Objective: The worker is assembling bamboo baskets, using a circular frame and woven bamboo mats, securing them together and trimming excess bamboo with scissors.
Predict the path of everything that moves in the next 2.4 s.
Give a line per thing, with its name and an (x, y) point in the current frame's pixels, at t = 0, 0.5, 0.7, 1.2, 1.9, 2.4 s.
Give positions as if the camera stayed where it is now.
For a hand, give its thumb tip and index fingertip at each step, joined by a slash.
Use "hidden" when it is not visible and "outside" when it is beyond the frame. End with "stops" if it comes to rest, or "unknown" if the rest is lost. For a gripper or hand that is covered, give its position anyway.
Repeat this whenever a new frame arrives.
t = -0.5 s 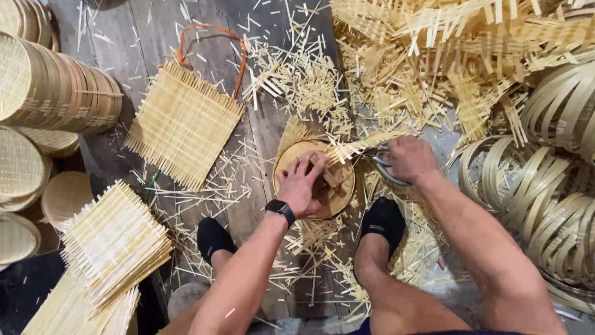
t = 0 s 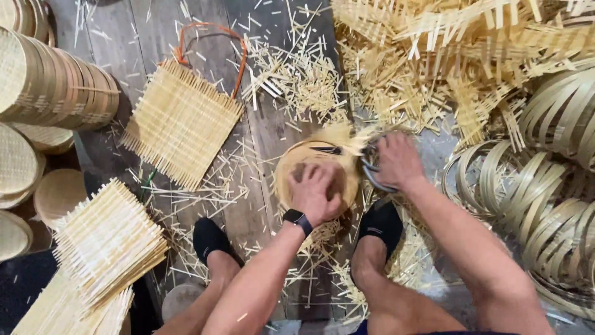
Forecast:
grey-handled scissors: (364, 156) (356, 153) (362, 155) (422, 97) (400, 150) (400, 150)
round bamboo basket with hoop rim: (317, 180) (316, 181) (312, 179) (315, 179) (322, 196) (319, 197)
woven bamboo offcut strip: (346, 140) (363, 150) (371, 152) (406, 79) hidden hidden
square wooden block: (317, 180) (316, 180) (315, 179) (320, 180) (318, 203) (318, 203)
left hand: (337, 192)/(326, 158) (327, 206)/(339, 175) (319, 205)/(337, 183) (325, 205)/(340, 189) (323, 159)/(319, 155) (299, 162)/(293, 155)
right hand: (368, 160)/(385, 144) (384, 164)/(392, 151) (389, 159)/(393, 153) (403, 110)/(417, 102) (348, 188)/(354, 188) (351, 191)/(363, 188)

